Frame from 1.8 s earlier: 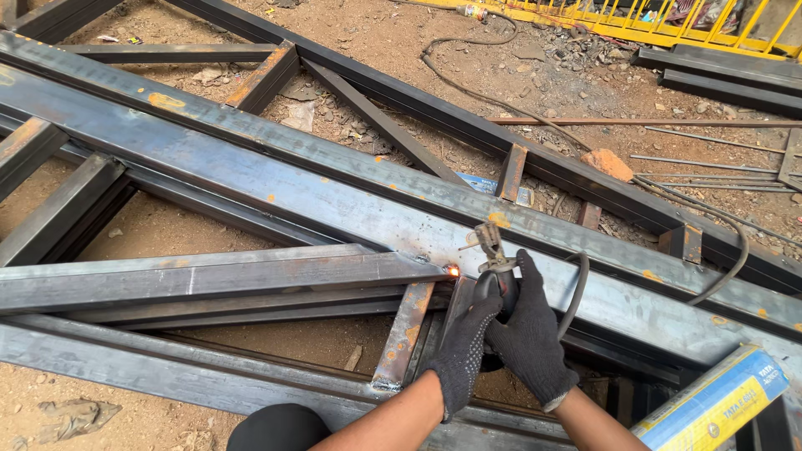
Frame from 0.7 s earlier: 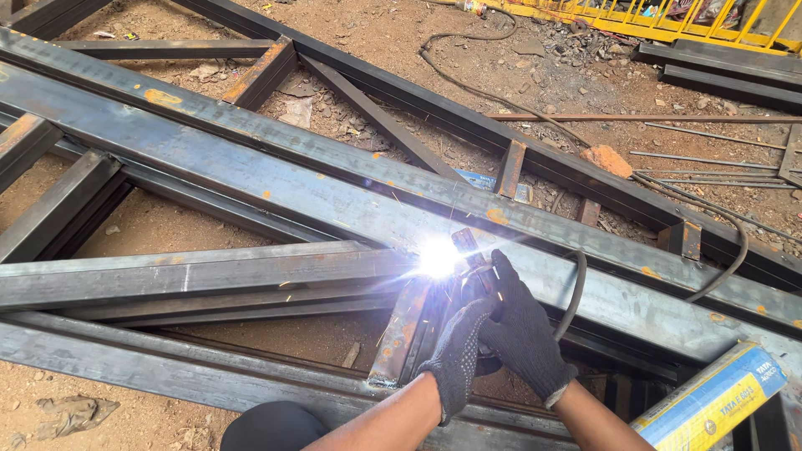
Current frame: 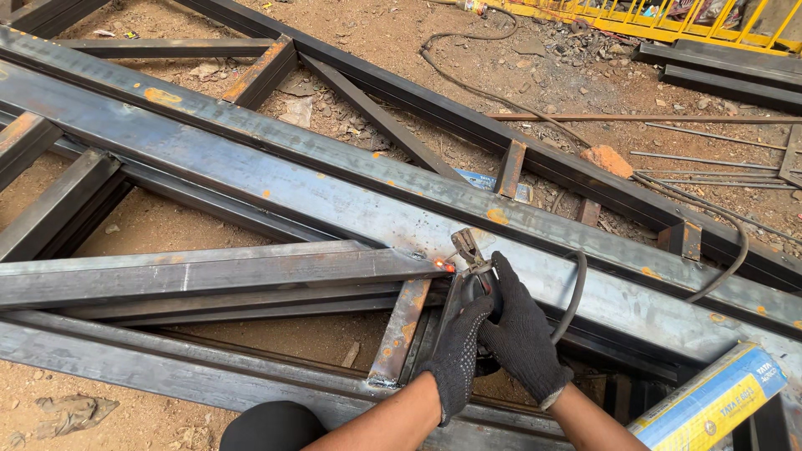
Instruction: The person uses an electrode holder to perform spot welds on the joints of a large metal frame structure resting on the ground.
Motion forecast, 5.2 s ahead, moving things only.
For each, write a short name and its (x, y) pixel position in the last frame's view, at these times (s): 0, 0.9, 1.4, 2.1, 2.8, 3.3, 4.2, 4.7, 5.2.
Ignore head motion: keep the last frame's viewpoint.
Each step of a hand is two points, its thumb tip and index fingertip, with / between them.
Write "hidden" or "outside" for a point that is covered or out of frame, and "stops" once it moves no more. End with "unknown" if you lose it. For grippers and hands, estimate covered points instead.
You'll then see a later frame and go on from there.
welding electrode holder with black handle: (482, 272) (486, 267) (478, 270) (478, 271) (500, 274) (496, 276) (512, 279) (487, 263) (478, 269)
left hand: (486, 300)/(499, 307) (485, 299)/(497, 302) (481, 302)/(491, 310) (484, 295)/(499, 301) (483, 309)/(501, 309) (512, 351)/(530, 356) (546, 354)/(551, 342) (505, 335)/(515, 304) (496, 334)/(500, 293)
right hand: (473, 320)/(500, 255) (476, 319)/(507, 253) (465, 321)/(497, 253) (474, 319)/(503, 261) (501, 275)/(485, 262) (482, 328)/(507, 258) (510, 321)/(525, 260) (484, 311)/(493, 252) (474, 314)/(481, 259)

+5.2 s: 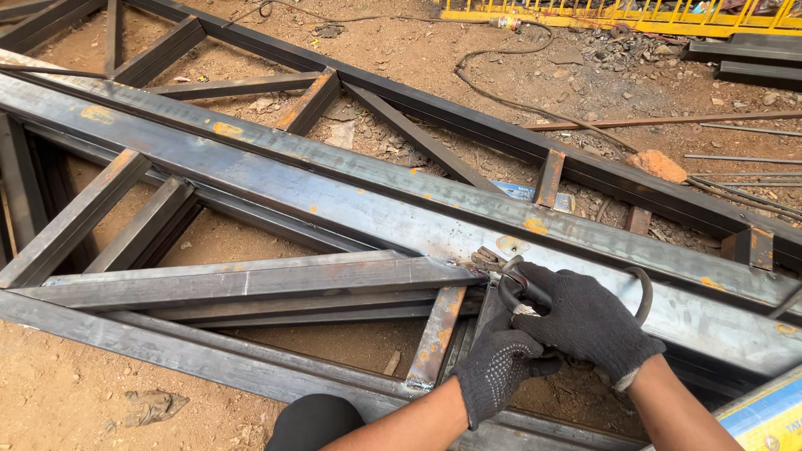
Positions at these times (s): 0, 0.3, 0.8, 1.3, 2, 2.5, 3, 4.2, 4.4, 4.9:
left hand: (536, 344)/(540, 303) (536, 344)/(542, 306) (537, 346)/(539, 305) (536, 347)/(541, 299) (541, 343)/(550, 315) (536, 346)/(538, 309) (534, 350)/(532, 289) (530, 346)/(540, 316) (534, 343)/(545, 317) (528, 343)/(539, 309)

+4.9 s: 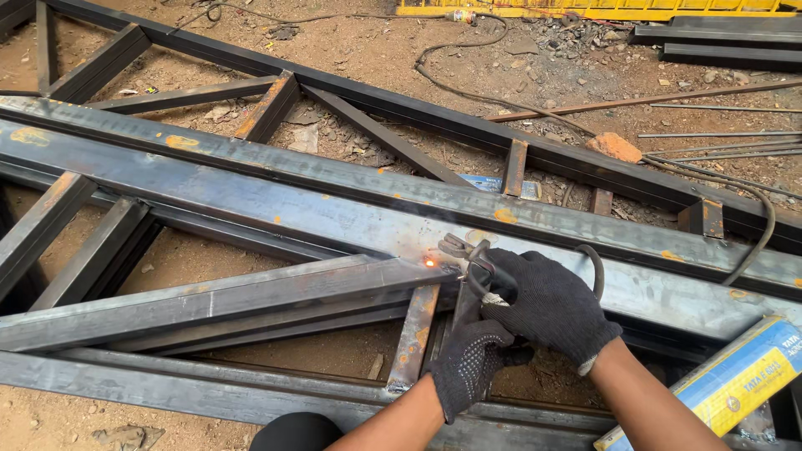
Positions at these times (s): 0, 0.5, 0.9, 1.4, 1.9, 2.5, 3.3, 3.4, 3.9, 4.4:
left hand: (506, 333)/(514, 297) (506, 337)/(513, 302) (506, 336)/(515, 307) (503, 327)/(501, 278) (509, 335)/(517, 306) stops

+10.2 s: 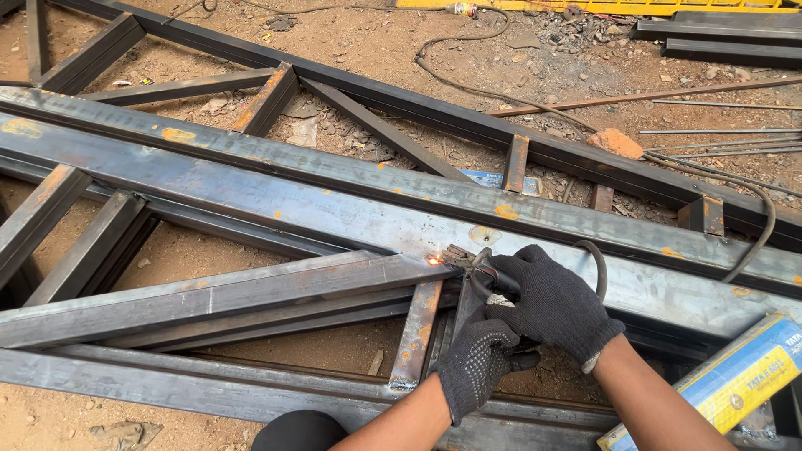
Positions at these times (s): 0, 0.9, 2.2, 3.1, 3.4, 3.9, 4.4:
left hand: (512, 332)/(520, 305) (526, 339)/(534, 323) (515, 331)/(517, 310) stops
right hand: (483, 313)/(492, 257) (495, 322)/(502, 274) (483, 314)/(494, 264) (481, 310)/(490, 253) (482, 314)/(492, 254) (482, 315)/(495, 263) (483, 310)/(494, 253)

